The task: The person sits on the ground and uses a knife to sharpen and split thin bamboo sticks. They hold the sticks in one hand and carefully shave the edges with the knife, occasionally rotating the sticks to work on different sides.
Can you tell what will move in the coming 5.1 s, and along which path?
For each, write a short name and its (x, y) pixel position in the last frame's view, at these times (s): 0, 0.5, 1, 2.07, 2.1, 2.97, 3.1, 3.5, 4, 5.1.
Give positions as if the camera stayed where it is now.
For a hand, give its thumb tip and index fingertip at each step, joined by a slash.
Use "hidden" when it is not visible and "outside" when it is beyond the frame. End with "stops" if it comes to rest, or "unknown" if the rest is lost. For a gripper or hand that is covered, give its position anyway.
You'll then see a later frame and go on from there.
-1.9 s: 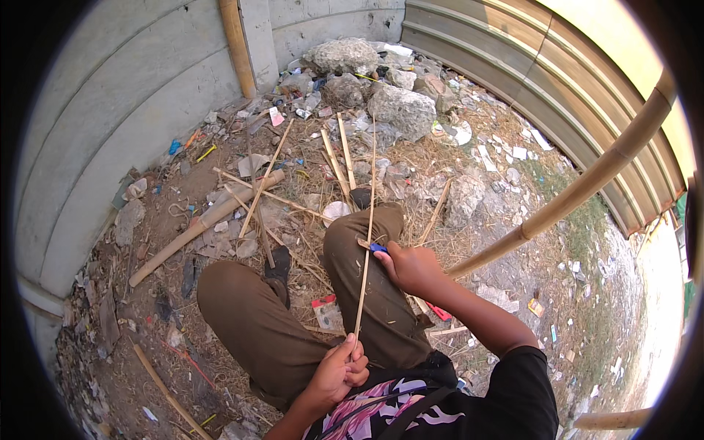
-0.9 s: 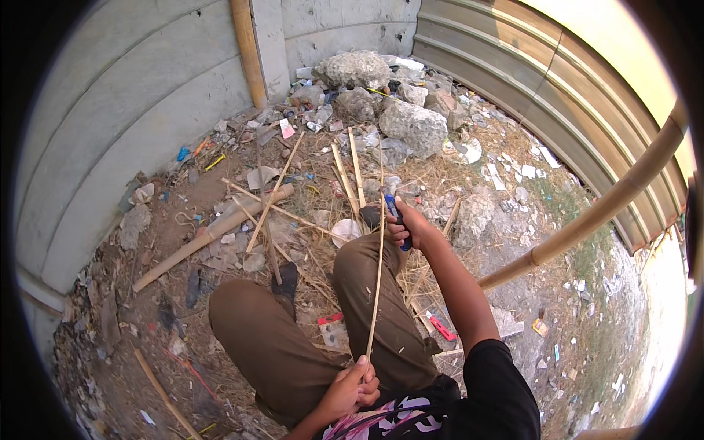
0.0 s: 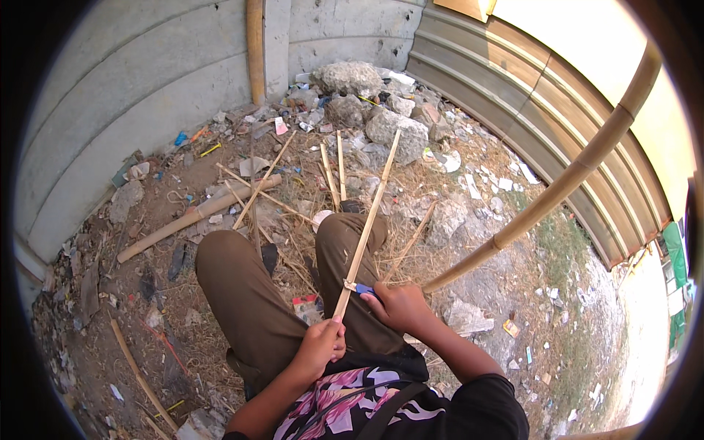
long thin bamboo strip: (362, 244) (361, 246) (361, 248) (358, 247) (362, 249) (347, 258) stops
blue utility knife: (367, 290) (366, 289) (379, 242) (387, 202) (395, 197) (366, 301) (363, 305) (360, 302) (358, 290) (351, 321)
left hand: (338, 317)/(341, 335) (335, 317)/(334, 336) (333, 322)/(332, 341) (333, 324)/(330, 345) (335, 327)/(332, 348) (324, 319)/(332, 335) (326, 320)/(333, 334) (333, 324)/(335, 339) (329, 321)/(334, 335) (328, 328)/(335, 331)
right hand: (366, 298)/(384, 297) (362, 295)/(380, 296) (376, 249)/(390, 256) (386, 205)/(396, 219) (394, 198)/(401, 215) (363, 308)/(382, 310) (359, 316)/(379, 318) (356, 309)/(377, 311) (353, 302)/(375, 306) (347, 330)/(372, 329)

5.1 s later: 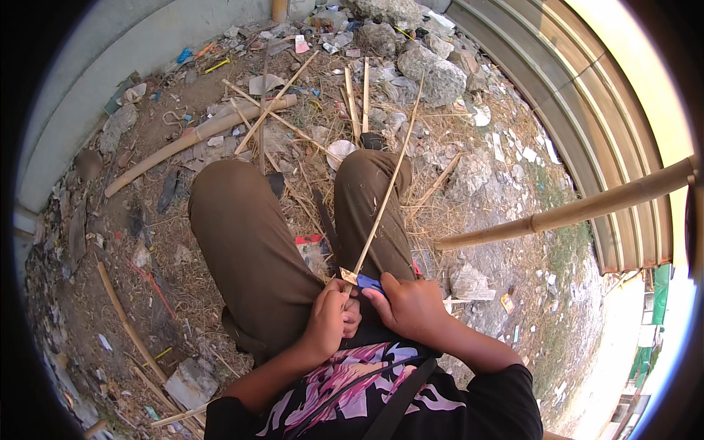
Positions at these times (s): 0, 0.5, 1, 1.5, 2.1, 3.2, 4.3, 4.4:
long thin bamboo strip: (381, 211) (378, 215) (390, 220) (386, 223) (383, 225) (380, 222) stops
blue utility knife: (372, 285) (372, 283) (420, 255) (382, 293) (382, 287) (382, 276) (394, 244) (391, 239)
left hand: (344, 292)/(352, 296) (341, 287)/(350, 292) (353, 299)/(358, 303) (356, 303)/(357, 314) (356, 305)/(354, 318) (358, 307)/(356, 320) (357, 306)/(356, 318) (355, 302)/(354, 314)
right hand: (367, 297)/(393, 297) (362, 293)/(392, 288) (424, 260)/(437, 270) (374, 307)/(401, 308) (376, 299)/(402, 297) (380, 277)/(406, 278) (388, 255)/(410, 255) (385, 249)/(408, 249)

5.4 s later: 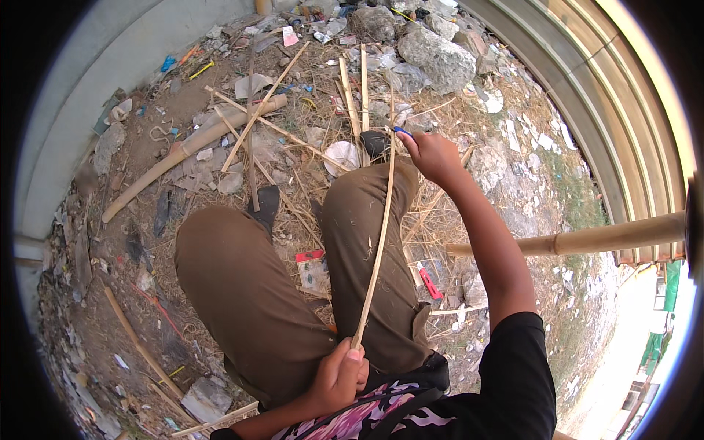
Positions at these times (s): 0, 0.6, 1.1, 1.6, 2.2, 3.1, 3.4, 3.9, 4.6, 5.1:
long thin bamboo strip: (382, 240) (389, 249) (392, 255) (387, 257) (391, 255) (387, 262) (388, 262) (384, 260) (395, 236) (401, 231)
blue utility knife: (403, 132) (408, 237) (384, 333) (382, 324) (390, 299) (393, 314) (398, 298) (406, 245) (426, 187) (403, 209)
left hand: (358, 350)/(359, 362) (367, 344)/(370, 345) (365, 340)/(365, 347) (363, 342)/(358, 349) (366, 353)/(358, 360) (364, 349)/(356, 358) (366, 351)/(356, 357) (365, 351)/(354, 356) (361, 342)/(349, 346) (349, 332)/(347, 337)
right hand: (399, 135)/(416, 153) (411, 245)/(424, 265) (379, 344)/(407, 340) (376, 337)/(407, 332) (398, 290)/(427, 292) (386, 327)/(417, 317) (387, 315)/(418, 304) (403, 251)/(428, 251) (437, 167)/(433, 199) (404, 221)/(396, 228)

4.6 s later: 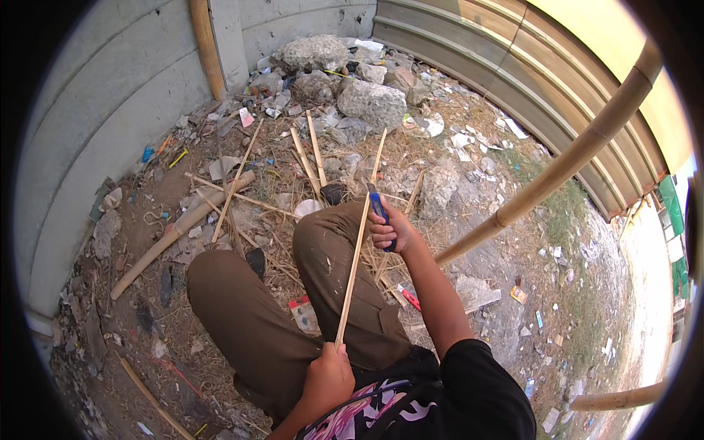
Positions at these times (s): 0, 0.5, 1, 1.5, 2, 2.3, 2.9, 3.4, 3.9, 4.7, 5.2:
long thin bamboo strip: (356, 255) (358, 248) (348, 247) (335, 250) (329, 245) (327, 242) (360, 253) (355, 270) (344, 265) (342, 267) (341, 272)
blue utility knife: (381, 214) (364, 237) (356, 290) (354, 287) (353, 236) (346, 213) (403, 234) (375, 314) (348, 324) (348, 338) (370, 294)
left hand: (348, 348)/(340, 356) (335, 340)/(337, 348) (316, 330)/(324, 347) (316, 329)/(325, 349) (314, 332)/(322, 351) (315, 333)/(324, 354) (332, 338)/(341, 360) (328, 330)/(339, 354) (321, 333)/(330, 358) (323, 346)/(330, 362) (325, 347)/(329, 363)
right hand: (386, 196)/(388, 223) (365, 244)/(364, 255) (353, 300)/(372, 293) (351, 296)/(370, 294) (350, 243)/(369, 246) (343, 217)/(360, 219) (404, 232)/(400, 250) (373, 325)/(391, 325) (347, 335)/(371, 335) (347, 350)/(371, 347) (371, 303)/(390, 308)

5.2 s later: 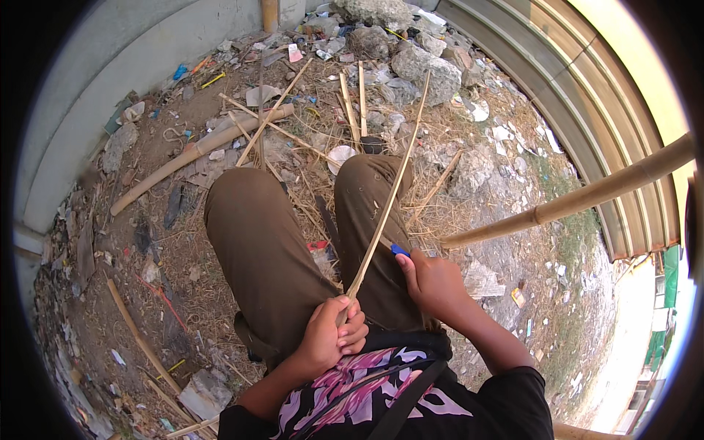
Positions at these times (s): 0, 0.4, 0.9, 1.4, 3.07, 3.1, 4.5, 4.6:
blue utility knife: (400, 251) (370, 293) (371, 297) (368, 297) (400, 251) (392, 264) (374, 266) (374, 263)
right hand: (401, 260)/(416, 271) (368, 303)/(390, 304) (370, 305)/(396, 302) (368, 303)/(395, 301) (397, 262)/(413, 269) (390, 273)/(409, 278) (369, 277)/(396, 274) (370, 275)/(395, 273)

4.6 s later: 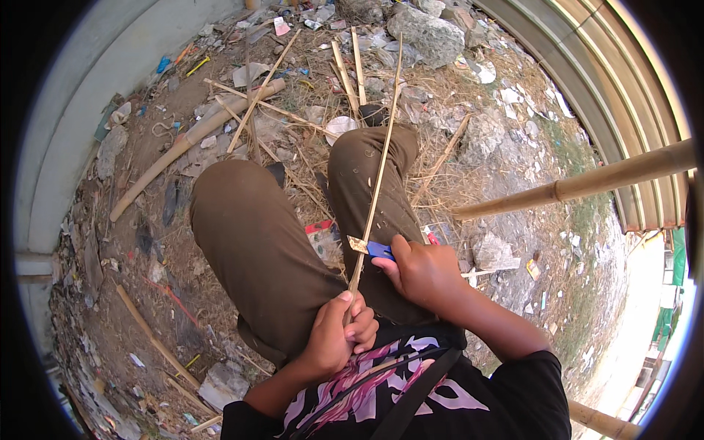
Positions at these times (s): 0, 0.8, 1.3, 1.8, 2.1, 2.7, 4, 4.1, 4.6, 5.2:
long thin bamboo strip: (374, 205) (391, 201) (388, 202) (384, 196) (384, 197) (386, 198) (389, 183) (388, 185) (400, 171) (284, 67)
blue utility knife: (381, 251) (432, 149) (399, 244) (403, 190) (403, 133) (412, 103) (401, 157) (401, 143) (423, 138) hidden
left hand: (349, 291)/(354, 314) (354, 297)/(359, 320) (356, 296)/(362, 318) (357, 298)/(363, 320) (357, 300)/(362, 325) (351, 299)/(357, 319) (356, 284)/(361, 308) (355, 284)/(361, 309) (356, 288)/(359, 310) (247, 221)/(238, 248)
right hand: (376, 264)/(404, 260) (433, 157)/(436, 181) (394, 255)/(422, 250) (397, 197)/(422, 201) (402, 137)/(418, 149) (412, 107)/(415, 124) (396, 168)/(412, 170) (401, 147)/(415, 152) (422, 135)/(422, 154) (437, 205)/(437, 219)

